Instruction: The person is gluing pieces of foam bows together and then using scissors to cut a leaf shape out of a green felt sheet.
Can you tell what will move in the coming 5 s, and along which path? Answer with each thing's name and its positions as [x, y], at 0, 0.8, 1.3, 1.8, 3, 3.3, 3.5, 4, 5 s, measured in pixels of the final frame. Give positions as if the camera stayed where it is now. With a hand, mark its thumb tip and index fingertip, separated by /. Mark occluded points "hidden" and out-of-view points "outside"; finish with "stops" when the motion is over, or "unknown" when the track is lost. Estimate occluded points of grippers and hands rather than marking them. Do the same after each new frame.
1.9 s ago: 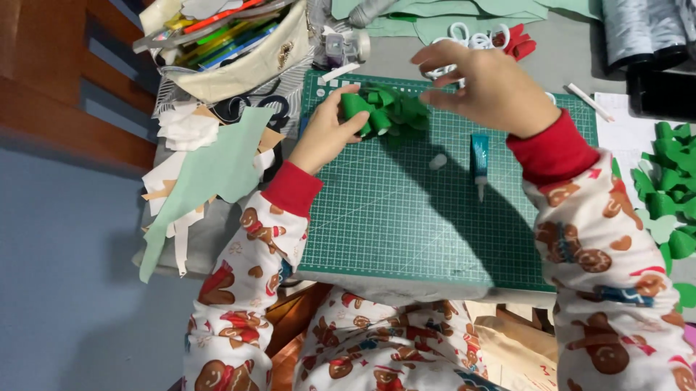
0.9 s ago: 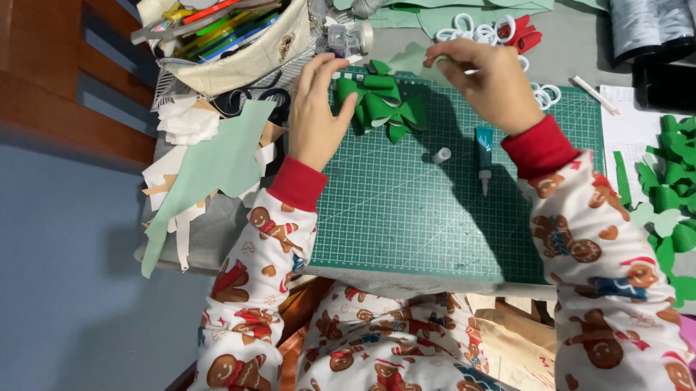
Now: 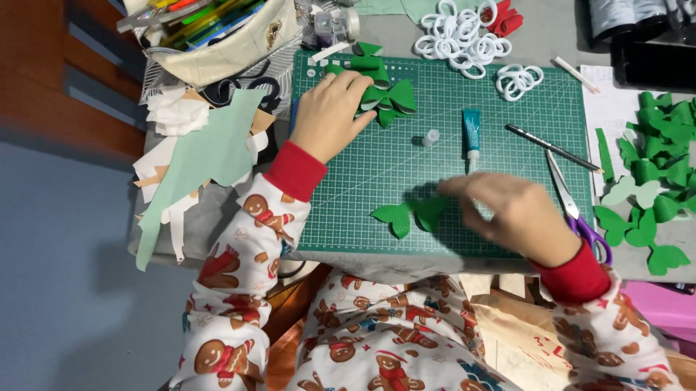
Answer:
teal glue tube: [471, 137] [471, 137] [465, 137] [485, 154] [434, 192] [428, 190] stops
large green bow loop: [387, 98] [372, 89] [329, 170] [356, 176] stops
left hand: [367, 110]/[367, 81] [352, 107]/[347, 77] [371, 158]/[374, 159] [395, 240]/[402, 221] [424, 262]/[409, 218] stops
right hand: [467, 206]/[447, 188] [481, 145]/[482, 124] [458, 155]/[474, 128] [479, 166]/[480, 152] [461, 194]/[459, 196] [446, 195]/[450, 200] [441, 195]/[445, 200] stops

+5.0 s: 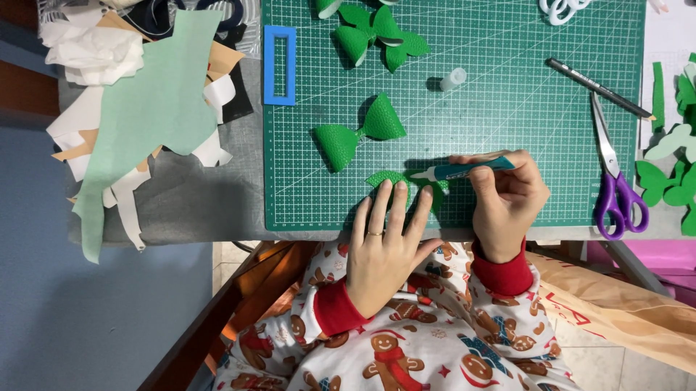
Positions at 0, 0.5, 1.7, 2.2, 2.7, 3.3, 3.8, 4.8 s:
teal glue tube: [463, 169] [464, 169] [480, 170] [560, 124] [536, 100] stops
large green bow loop: [359, 133] [359, 133] [359, 133] [359, 133] [371, 131] [458, 166] [429, 176] [417, 169]
left hand: [446, 236]/[431, 189] [447, 235]/[431, 189] [447, 236]/[432, 189] [456, 252]/[434, 191] [360, 165]/[347, 111] [445, 223]/[426, 107] [414, 185]/[410, 170] [399, 169]/[390, 169]
right hand: [473, 166]/[479, 170] [473, 164]/[478, 170] [490, 169]/[493, 172] [584, 110]/[616, 97] [537, 90]/[559, 48] [471, 176]/[480, 142] [454, 179]/[459, 154] [443, 177]/[449, 152]

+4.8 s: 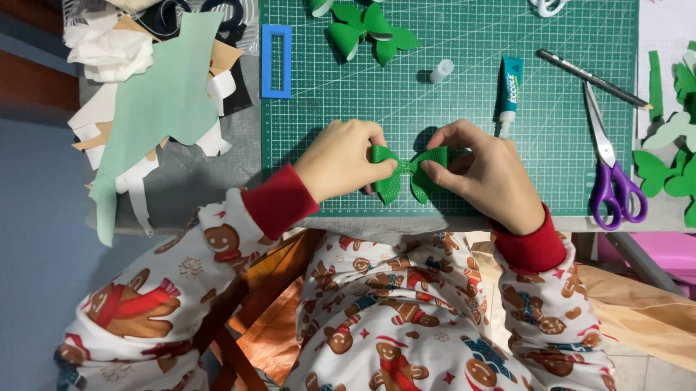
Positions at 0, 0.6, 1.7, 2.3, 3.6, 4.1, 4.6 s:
left hand: [388, 163]/[381, 164] [388, 161]/[381, 165] [393, 196]/[396, 180] [392, 211]/[393, 188] [396, 217]/[407, 166] stops
right hand: [429, 171]/[435, 148] [427, 172]/[434, 150] [423, 183]/[413, 176] [423, 194]/[416, 182] [416, 201]/[411, 174] [413, 196]/[406, 165] [413, 196]/[406, 168]

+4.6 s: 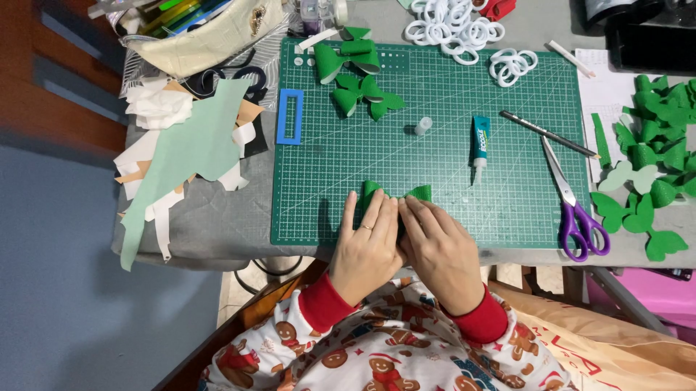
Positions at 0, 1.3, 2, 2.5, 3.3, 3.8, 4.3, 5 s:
right hand: [405, 223]/[399, 200] [401, 219]/[400, 199] [401, 218]/[400, 199] [402, 219]/[400, 199] [419, 219]/[406, 205] [421, 219]/[407, 203] [419, 218]/[409, 201] [416, 221]/[408, 203]

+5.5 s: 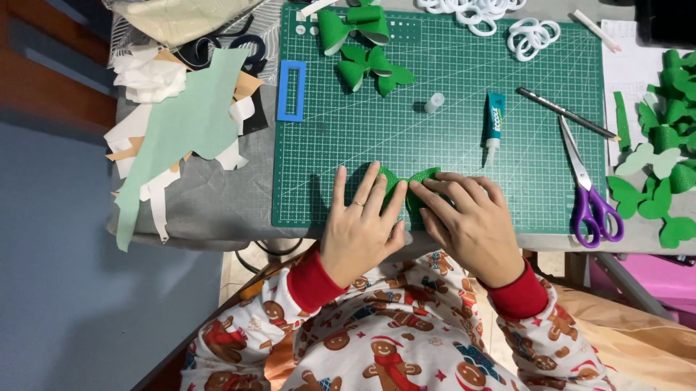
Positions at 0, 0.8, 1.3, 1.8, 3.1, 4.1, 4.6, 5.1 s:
teal glue tube: [495, 126] [495, 126] [495, 126] [495, 126] [495, 126] [521, 130] [462, 153] [445, 155]
flat green bow tail piece: [411, 202] [358, 199] [327, 182] [318, 178] stops
large green bow loop: [406, 180] [348, 177] [317, 158] stops
flat green bow tail piece: [389, 75] [389, 75] [389, 75] [397, 65] [420, 182] [413, 192] stops
left hand: [401, 217]/[404, 181] [342, 181]/[344, 173] [318, 170]/[316, 153] [335, 192]/[335, 180] [420, 208]/[420, 174] [452, 256]/[425, 194] [455, 249]/[431, 194] [451, 239]/[423, 192]
right hand: [421, 203]/[414, 185] [468, 169]/[462, 144] [427, 62]/[424, 39] [412, 65]/[414, 50] [441, 191]/[434, 183] [514, 139]/[519, 116] [483, 156]/[480, 155] [459, 165]/[462, 162]

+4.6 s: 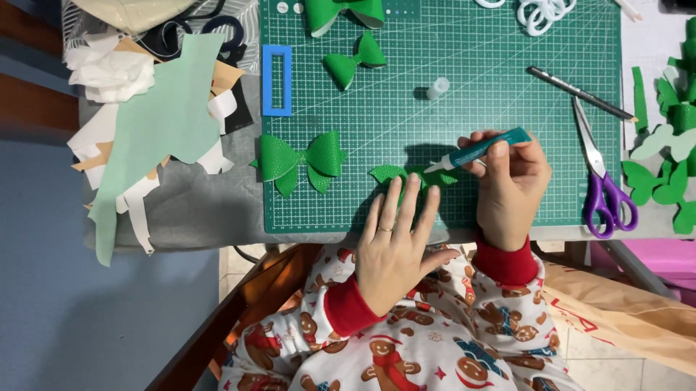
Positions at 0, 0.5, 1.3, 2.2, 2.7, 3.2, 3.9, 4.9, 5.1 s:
teal glue tube: [476, 150] [455, 153] [450, 156] [452, 158] [458, 160] [465, 165] [519, 85] [526, 97] [526, 97]
large green bow loop: [344, 11] [344, 11] [344, 11] [344, 11] [344, 11] [344, 11] outside [469, 160] [457, 181]
left hand: [460, 248]/[435, 188] [457, 236]/[425, 183] [456, 234]/[426, 182] [456, 233]/[427, 181] [455, 233]/[427, 181] [458, 234]/[428, 180] outside [446, 169]/[423, 139] [432, 178]/[421, 169]
right hand: [498, 145]/[494, 141] [469, 155]/[473, 149] [460, 157]/[465, 153] [464, 157]/[469, 153] [468, 158]/[473, 155] [468, 164]/[480, 159] [512, 73]/[522, 39] [475, 150]/[490, 113] [472, 173]/[475, 142]

